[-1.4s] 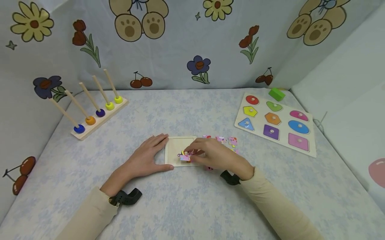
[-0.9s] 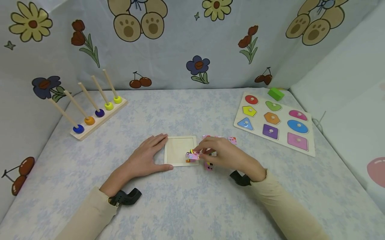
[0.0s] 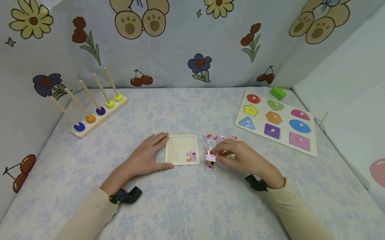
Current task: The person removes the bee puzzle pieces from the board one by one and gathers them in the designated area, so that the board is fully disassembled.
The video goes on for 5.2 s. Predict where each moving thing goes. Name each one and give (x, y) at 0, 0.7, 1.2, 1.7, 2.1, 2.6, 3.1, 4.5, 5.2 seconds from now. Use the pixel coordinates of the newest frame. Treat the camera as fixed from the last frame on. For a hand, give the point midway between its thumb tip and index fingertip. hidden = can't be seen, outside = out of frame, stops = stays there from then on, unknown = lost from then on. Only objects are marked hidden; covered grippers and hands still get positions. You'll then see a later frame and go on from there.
pink and yellow jigsaw piece: (211, 157) (220, 162) (222, 165) stops
right hand: (217, 158) (225, 163) (228, 166) (229, 168) (229, 167) (217, 156) (200, 153) (193, 159) (192, 160)

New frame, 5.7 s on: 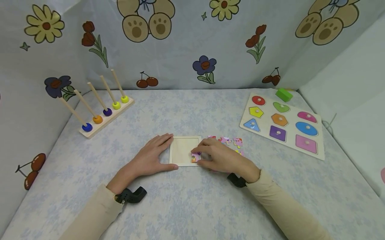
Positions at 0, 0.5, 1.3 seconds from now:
pink jigsaw corner piece with flowers: (196, 157) (204, 156) hidden
right hand: (197, 160) (205, 158) unknown

